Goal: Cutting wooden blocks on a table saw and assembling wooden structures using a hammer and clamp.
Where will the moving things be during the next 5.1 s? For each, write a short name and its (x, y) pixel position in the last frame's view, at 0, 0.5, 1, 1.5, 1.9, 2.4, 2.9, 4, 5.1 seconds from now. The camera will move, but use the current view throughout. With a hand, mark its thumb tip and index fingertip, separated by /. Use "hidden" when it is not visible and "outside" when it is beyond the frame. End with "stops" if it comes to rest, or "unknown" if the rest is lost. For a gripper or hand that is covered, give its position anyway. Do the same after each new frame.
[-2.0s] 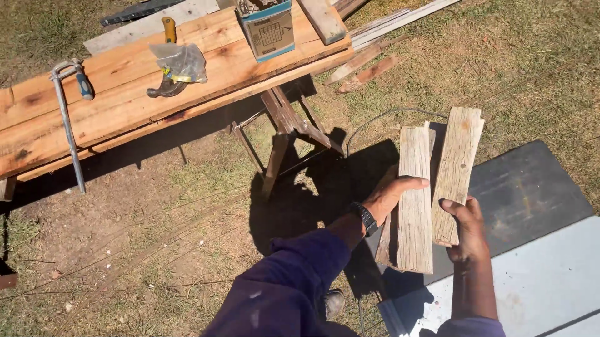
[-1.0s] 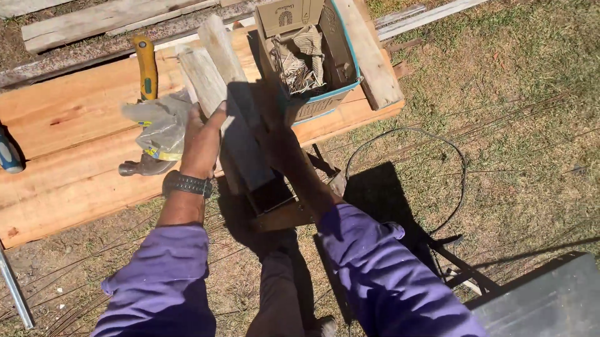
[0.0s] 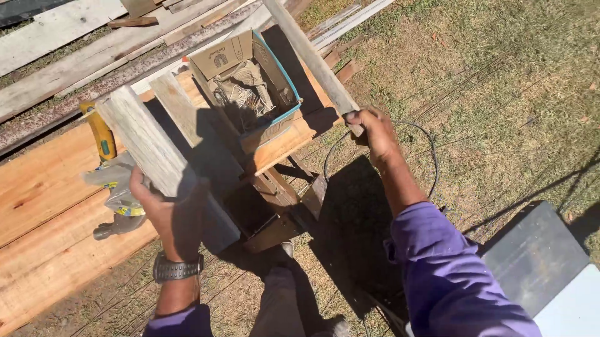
short weathered wooden block: (164, 164) (347, 180) (372, 223) (348, 152) (345, 135) (157, 148) hidden hidden hidden
light wooden board: (314, 61) (409, 197) (400, 258) (382, 184) (365, 161) (395, 186) (398, 311) outside outside
left hand: (217, 170)/(149, 153) (371, 190)/(354, 179) (404, 231)/(352, 203) (376, 145)/(317, 125) (368, 132)/(317, 111) (161, 146)/(142, 145) outside/(414, 300) outside outside
right hand: (352, 117)/(356, 111) outside/(445, 322) outside (416, 229)/(407, 223) (382, 192)/(385, 201) (402, 221)/(397, 229) outside outside outside

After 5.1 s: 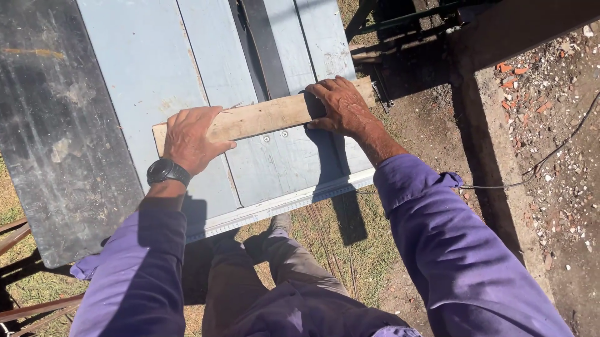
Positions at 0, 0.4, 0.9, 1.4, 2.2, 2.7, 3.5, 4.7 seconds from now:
light wooden board: (265, 116) (264, 110) (262, 104) (258, 97) (252, 85) (187, 68) (194, 162) (120, 154)
short sawn wooden piece: hidden hidden hidden hidden hidden (320, 46) (274, 175) hidden
left hand: (232, 145)/(220, 110) (232, 137)/(219, 105) (230, 131)/(217, 98) (227, 125)/(214, 92) (225, 114)/(211, 77) (213, 89)/(190, 51) (168, 151)/(204, 144) (126, 173)/(89, 157)
right hand: (307, 128)/(308, 90) (304, 120)/(305, 83) (304, 113)/(304, 76) (302, 107)/(300, 68) (299, 97)/(296, 53) (299, 69)/(310, 32) (256, 172)/(294, 145) (225, 215)/(226, 212)

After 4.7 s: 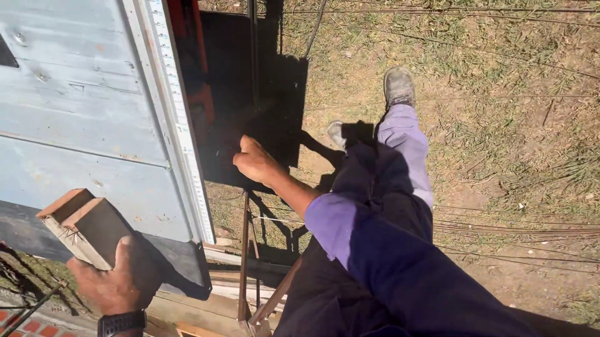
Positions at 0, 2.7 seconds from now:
light wooden board: (103, 239) outside
left hand: (127, 240)/(95, 263) (409, 5)/outside

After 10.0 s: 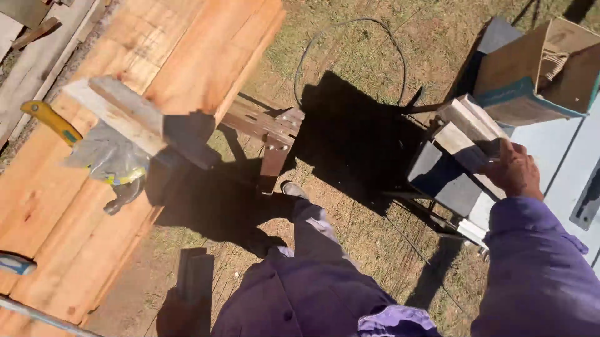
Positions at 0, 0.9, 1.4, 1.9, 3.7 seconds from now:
stack of weathered wooden blocks: (141, 122) (138, 100) (209, 131) (427, 201) (433, 197)
light wooden board: (195, 286) hidden hidden (200, 268) outside
right hand: (479, 168)/(495, 150) (167, 140)/(173, 110) (222, 167)/(251, 133) (434, 227)/(450, 203) (335, 240)/(353, 222)

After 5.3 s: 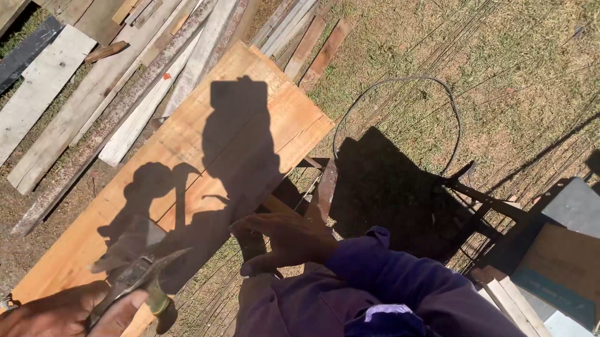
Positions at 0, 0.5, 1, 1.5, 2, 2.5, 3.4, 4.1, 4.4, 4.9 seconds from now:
yellow-handled claw hammer: hidden (303, 155) (399, 106) (399, 95) (419, 71) (395, 78) (361, 118) (335, 139) (258, 183) (89, 293)
right hand: (245, 272)/(233, 231) (324, 195)/(329, 195) (387, 127)/(392, 134) (389, 119)/(392, 126) (406, 103)/(413, 102) (390, 113)/(394, 115) (361, 155)/(364, 150) (348, 163)/(348, 155) (290, 197)/(287, 187) (136, 289)/(153, 288)

